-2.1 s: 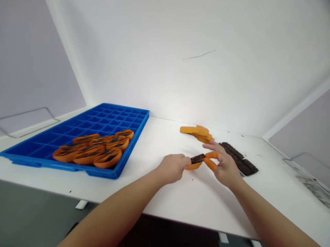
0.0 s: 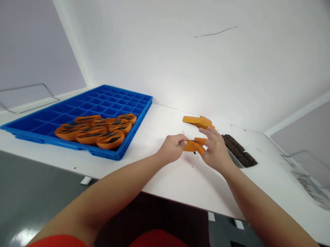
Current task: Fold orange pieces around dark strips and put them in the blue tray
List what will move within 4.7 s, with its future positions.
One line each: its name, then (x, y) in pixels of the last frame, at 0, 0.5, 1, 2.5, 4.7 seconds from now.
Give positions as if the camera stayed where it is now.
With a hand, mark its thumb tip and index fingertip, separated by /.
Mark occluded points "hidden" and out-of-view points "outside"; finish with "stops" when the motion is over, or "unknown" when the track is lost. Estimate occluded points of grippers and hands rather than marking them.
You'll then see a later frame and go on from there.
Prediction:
orange paper sleeve: (190, 146) (192, 144) (188, 141) (190, 157) (92, 116)
left hand: (185, 142)/(190, 143) (185, 141)/(188, 143) (185, 139)/(185, 142) (186, 154)/(189, 152) (78, 119)/(92, 120)
right hand: (198, 145)/(194, 140) (198, 140)/(197, 142) (193, 140)/(193, 142) unknown

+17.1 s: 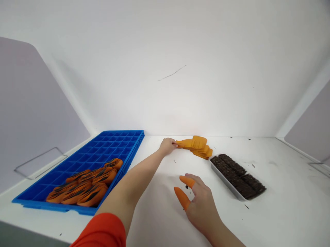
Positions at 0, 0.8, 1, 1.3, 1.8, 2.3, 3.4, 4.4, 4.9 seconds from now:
orange paper sleeve: (181, 143) (170, 187) (170, 185) (172, 185) (172, 184) (172, 196) (176, 207) (174, 207) (174, 215)
left hand: (176, 146)/(176, 146) (167, 181)/(171, 183) (165, 183)/(171, 183) (168, 186)/(171, 181) (166, 185)/(169, 171) (167, 194)/(172, 175) (172, 216)/(179, 203) (174, 219)/(171, 208) (170, 221)/(167, 213)
right hand: (180, 187)/(180, 178) (174, 184)/(178, 194) (173, 188)/(176, 196) (180, 191)/(175, 198) (179, 208)/(179, 172) (174, 205)/(168, 189) (177, 202)/(188, 216) (172, 208)/(178, 211) (171, 209)/(180, 212)

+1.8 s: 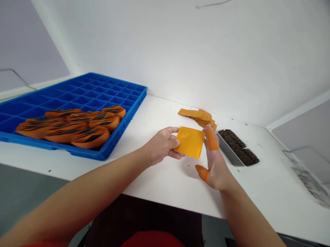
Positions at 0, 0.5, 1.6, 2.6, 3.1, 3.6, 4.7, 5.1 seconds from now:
orange paper sleeve: (189, 142) (188, 152) (195, 161) (187, 162) (187, 167) (189, 155) (176, 148) (176, 148)
left hand: (185, 141)/(183, 130) (184, 149)/(183, 135) (193, 167)/(202, 158) (188, 170)/(183, 162) (184, 171)/(180, 165) (179, 154)/(180, 155) (168, 148)/(166, 152) (169, 148)/(165, 153)
right hand: (194, 162)/(207, 130) (190, 160)/(188, 145) (194, 157)/(205, 169) (185, 162)/(188, 165) (185, 162)/(190, 166) (191, 156)/(189, 153) (255, 155)/(255, 150) (252, 151)/(245, 148)

